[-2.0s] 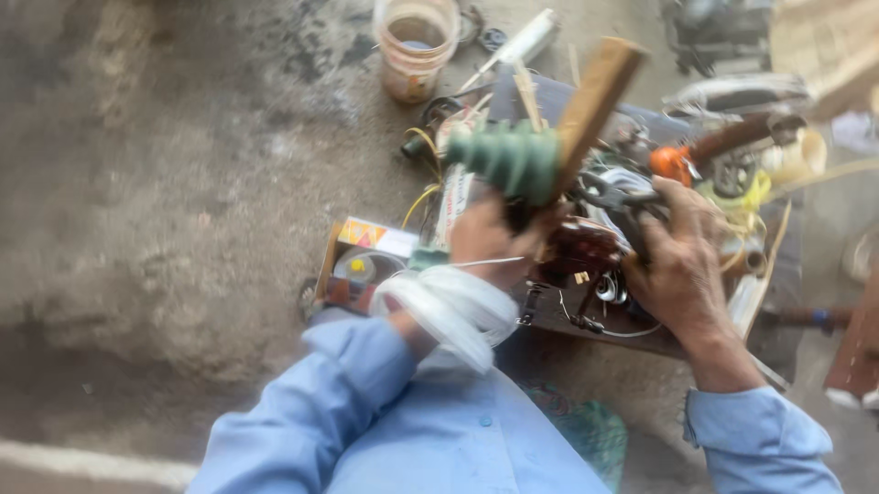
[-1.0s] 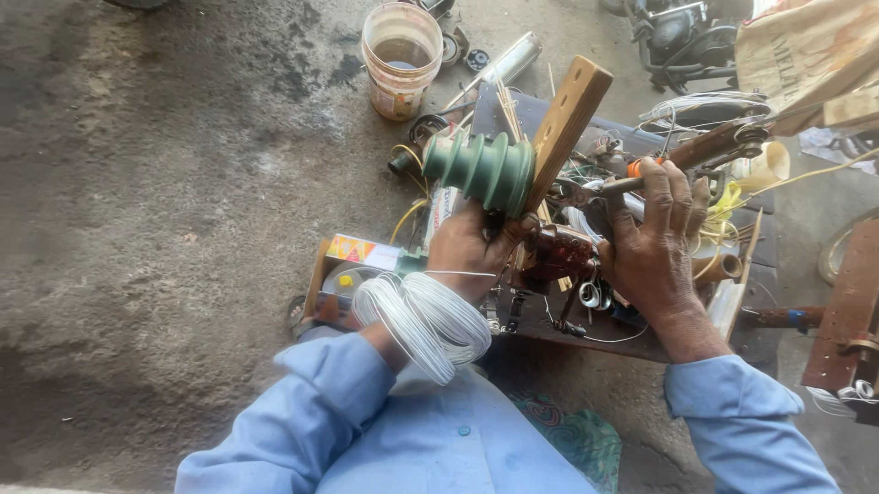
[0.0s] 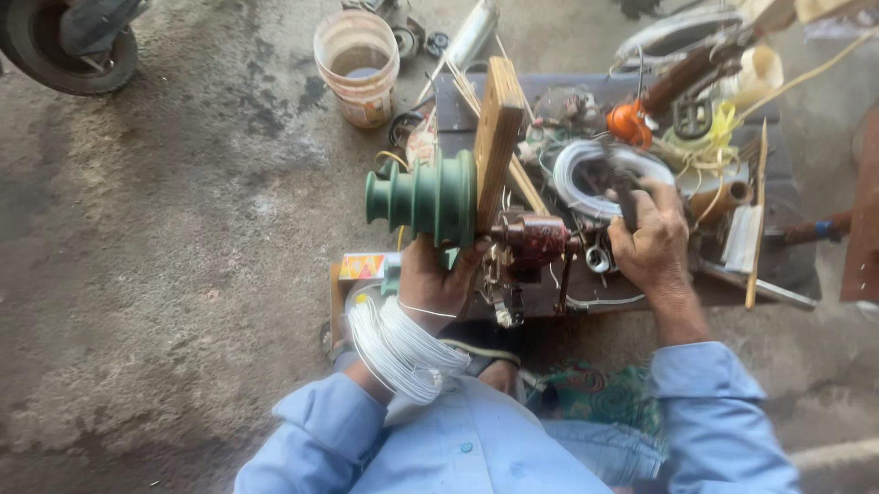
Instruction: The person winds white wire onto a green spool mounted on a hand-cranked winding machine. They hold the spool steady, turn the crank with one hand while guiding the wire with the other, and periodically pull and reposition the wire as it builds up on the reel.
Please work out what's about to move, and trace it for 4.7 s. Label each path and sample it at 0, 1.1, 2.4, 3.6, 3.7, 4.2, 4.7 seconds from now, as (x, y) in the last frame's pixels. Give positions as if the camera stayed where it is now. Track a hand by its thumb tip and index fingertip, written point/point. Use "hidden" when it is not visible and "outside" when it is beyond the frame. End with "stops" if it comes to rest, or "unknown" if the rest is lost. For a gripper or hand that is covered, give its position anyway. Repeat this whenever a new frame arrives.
coil of white wire: (402, 349) (368, 319) (227, 269) (91, 292) (98, 348) (440, 263) (456, 236)
green stepped spool on wooden bar: (429, 198) (443, 209) (307, 136) stops
dark metal pliers: (621, 187) hidden hidden (359, 76) (359, 76) hidden hidden
strand of white wire: (430, 312) (427, 332) (262, 286) hidden hidden hidden (385, 275)
left hand: (479, 246)/(467, 222) (463, 267)/(459, 228) (246, 216)/(272, 232) outside outside/(33, 256) (394, 197)/(404, 207) (357, 177)/(425, 205)
right hand: (612, 220)/(621, 200) (366, 360)/(377, 350) (261, 299)/(296, 304) (153, 332)/(172, 343) (240, 371)/(262, 389) (484, 295)/(503, 316) (460, 293)/(482, 310)

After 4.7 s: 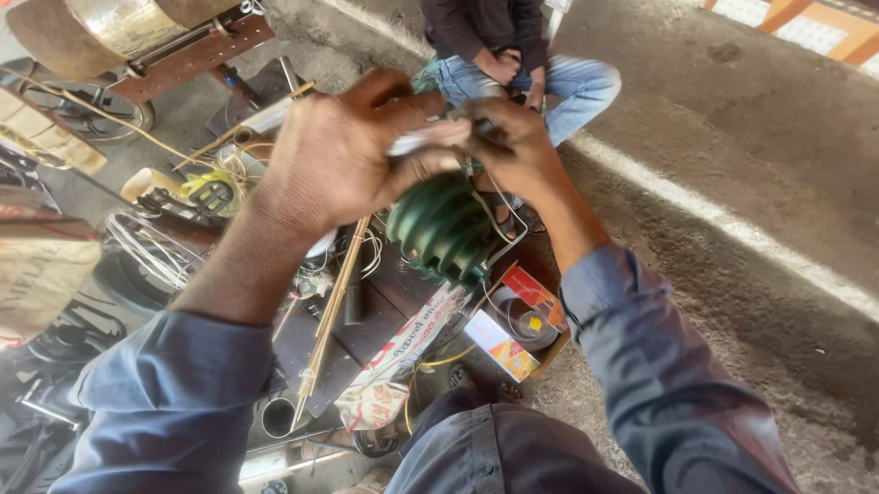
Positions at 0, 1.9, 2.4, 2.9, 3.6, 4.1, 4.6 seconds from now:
coil of white wire: (433, 137) (404, 103) (422, 98) (438, 94) stops
green stepped spool on wooden bar: (439, 222) (392, 221) (400, 215) (408, 209) (407, 213) (390, 204) (395, 205)
strand of white wire: (497, 206) (475, 145) (404, 279) (456, 212) (459, 215) (411, 212) (461, 223)
left hand: (457, 172)/(436, 109) (417, 113)/(418, 97) unknown
right hand: (462, 144)/(459, 116) (436, 246)/(439, 233) (385, 304)/(388, 297) (521, 166)/(531, 185) (511, 176)/(522, 187) (433, 214)/(440, 215) (398, 308)/(401, 311)

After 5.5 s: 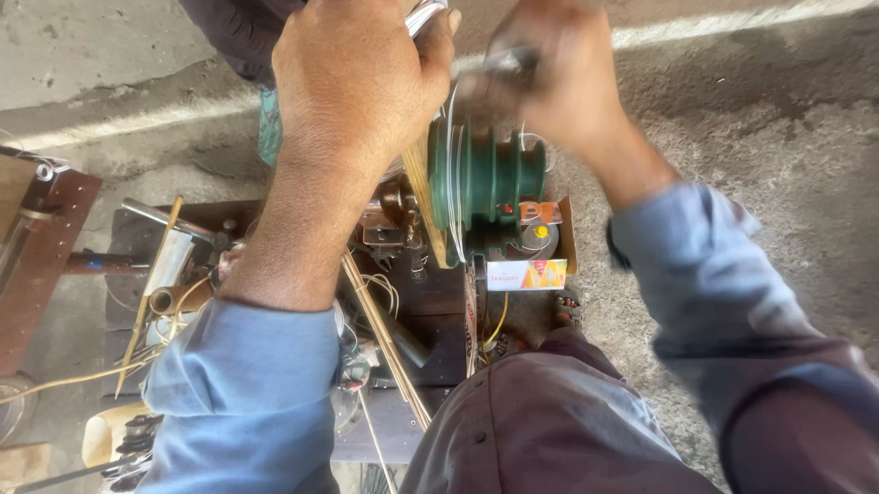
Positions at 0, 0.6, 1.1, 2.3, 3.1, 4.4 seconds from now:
green stepped spool on wooden bar: (485, 170) (479, 181) (486, 169) (484, 170) (465, 166) (485, 169)
right hand: (475, 107)/(503, 99) (492, 138)/(508, 138) (474, 282)/(485, 283) (507, 152)/(488, 174) (474, 214)/(474, 193) (479, 186)/(480, 189)

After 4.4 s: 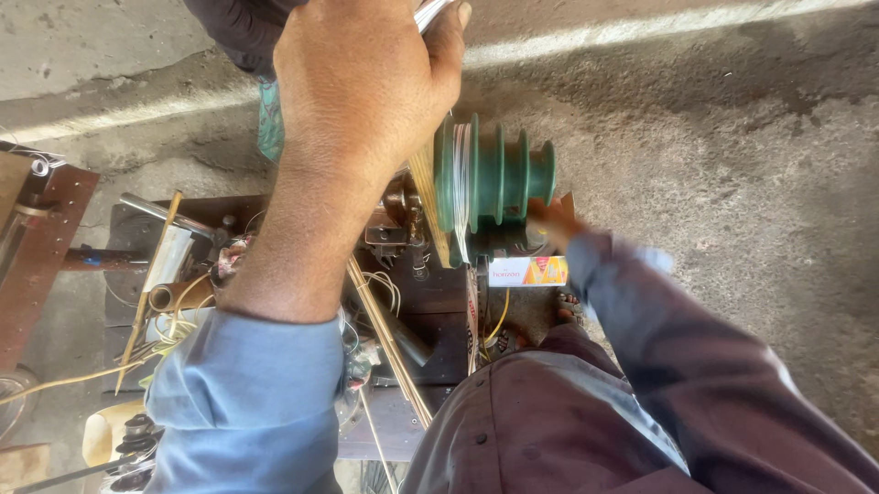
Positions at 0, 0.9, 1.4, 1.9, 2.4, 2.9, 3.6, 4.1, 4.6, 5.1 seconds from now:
green stepped spool on wooden bar: (493, 172) (494, 171) (493, 176) (497, 180) (489, 194) (488, 180) (494, 175) (494, 183) (494, 176) (495, 174)
strand of white wire: (461, 176) (462, 178) (461, 180) (453, 179) (458, 191) (451, 190) (461, 181) (464, 191) (461, 178) (460, 179)
left hand: (459, 14)/outside (460, 12)/(418, 8) (460, 14)/(421, 2) (456, 21)/(428, 11) (454, 15)/(422, 7) (454, 8)/outside (458, 19)/outside (461, 9)/outside (456, 14)/(424, 0) (457, 20)/(419, 15)
right hand: (483, 184)/(483, 187) (494, 288)/(501, 286) (477, 290)/(483, 284) (481, 195)/(484, 189) (456, 161)/(483, 145) (500, 259)/(500, 269) (464, 308)/(472, 308) (445, 155)/(479, 122) (479, 57)/(509, 12) (481, 323)/(490, 317)

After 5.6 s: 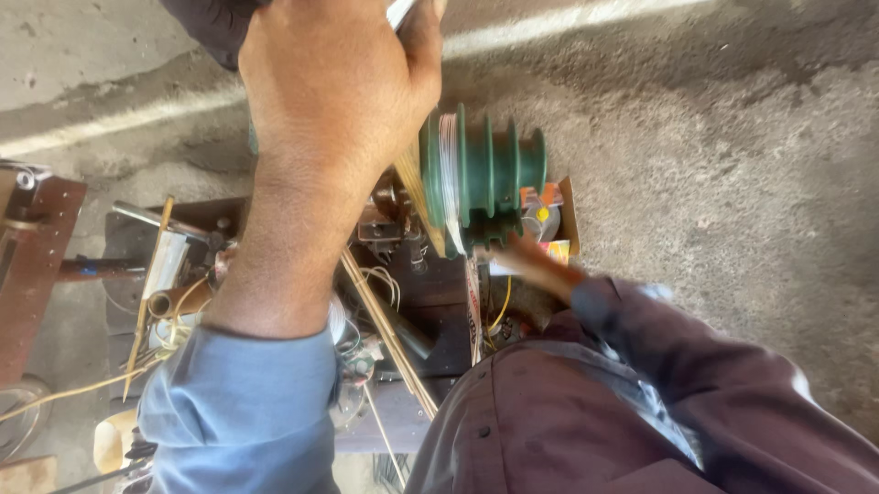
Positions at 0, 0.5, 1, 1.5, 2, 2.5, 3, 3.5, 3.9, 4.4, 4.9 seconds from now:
left hand: outside outside outside outside (435, 1)/outside (430, 4)/outside (433, 0)/outside (433, 9)/outside (426, 16)/(394, 8) (435, 13)/(401, 18) (433, 8)/(392, 7)
right hand: (470, 249)/(473, 246) (472, 105)/(478, 113) (458, 134)/(493, 115) (485, 294)/(496, 296) (465, 276)/(472, 272) (465, 162)/(473, 172) (441, 106)/(469, 82) (504, 46)/(507, 20) (480, 49)/(491, 24) (483, 188)/(482, 178) (490, 271)/(491, 274)

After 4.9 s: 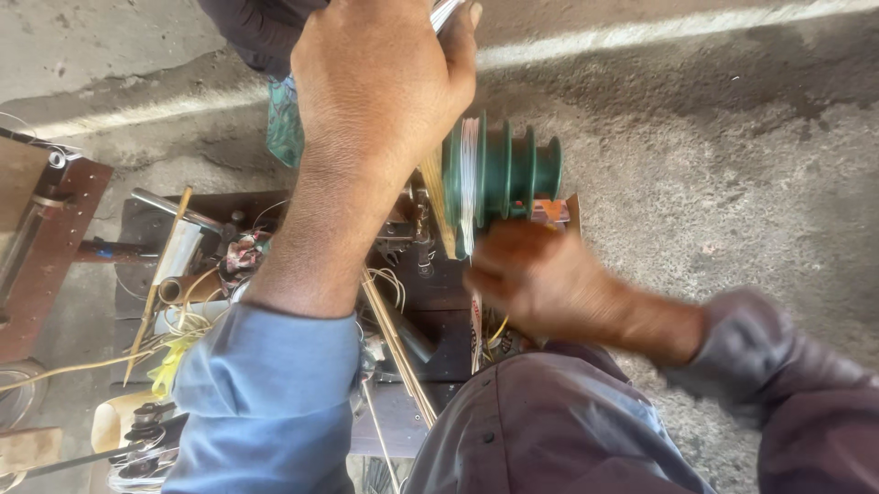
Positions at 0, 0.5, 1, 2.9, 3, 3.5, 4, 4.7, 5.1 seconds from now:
right hand: (500, 272)/(501, 275) (475, 273)/(486, 281) (480, 169)/(493, 176) (469, 54)/(486, 51) (471, 79)/(486, 80) (471, 303)/(481, 298) (476, 208)/(474, 193) (475, 90)/(483, 87) (528, 219)/(533, 195)

